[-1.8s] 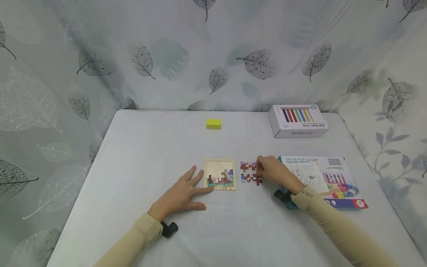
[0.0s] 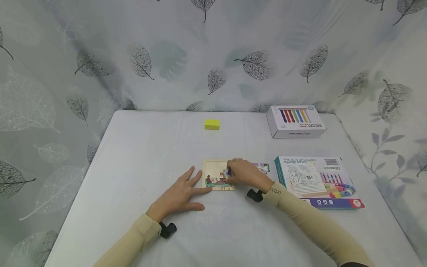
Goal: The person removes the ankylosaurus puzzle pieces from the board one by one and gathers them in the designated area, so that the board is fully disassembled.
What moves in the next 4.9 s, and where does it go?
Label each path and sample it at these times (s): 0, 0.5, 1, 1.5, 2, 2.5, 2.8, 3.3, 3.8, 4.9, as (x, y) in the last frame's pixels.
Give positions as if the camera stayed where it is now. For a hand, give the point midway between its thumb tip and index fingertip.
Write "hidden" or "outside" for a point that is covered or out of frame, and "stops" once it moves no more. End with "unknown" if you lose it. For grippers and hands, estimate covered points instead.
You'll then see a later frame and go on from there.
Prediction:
blue and purple edge puzzle piece: (227, 174) (226, 173) (225, 174) (233, 169) (265, 171) (268, 177) stops
right hand: (230, 178) (229, 177) (230, 176) (238, 169) (266, 169) (271, 175) (271, 175) (268, 171) (268, 169) (216, 183)

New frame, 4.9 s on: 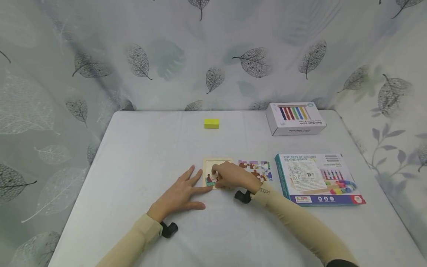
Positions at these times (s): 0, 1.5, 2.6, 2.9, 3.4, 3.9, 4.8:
green corner puzzle piece with dark red tail: (210, 181) (223, 181) (250, 188) (246, 191) stops
right hand: (216, 182) (225, 180) (250, 185) (248, 186) (247, 185) (247, 185) (241, 181)

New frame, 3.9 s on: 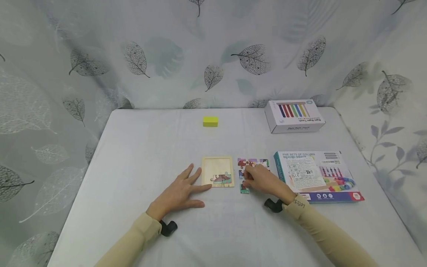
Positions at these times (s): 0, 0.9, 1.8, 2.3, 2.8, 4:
red and green edge puzzle piece: (219, 179) (219, 179) (217, 179) (218, 179) (219, 179) (249, 178)
right hand: (246, 183) (240, 179) (221, 181) (222, 180) (222, 181) (254, 179)

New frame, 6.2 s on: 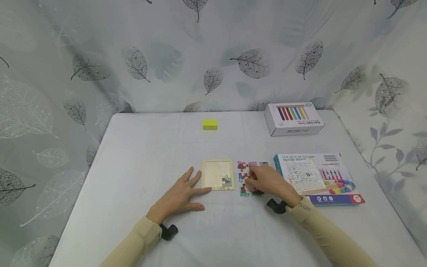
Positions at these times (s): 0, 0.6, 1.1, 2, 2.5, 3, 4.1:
teal corner puzzle piece: (227, 182) (226, 180) (226, 180) (233, 181) (262, 180) (268, 189) (269, 189)
right hand: (251, 181) (225, 183) (225, 184) (235, 179) (260, 184) (269, 189) (269, 184)

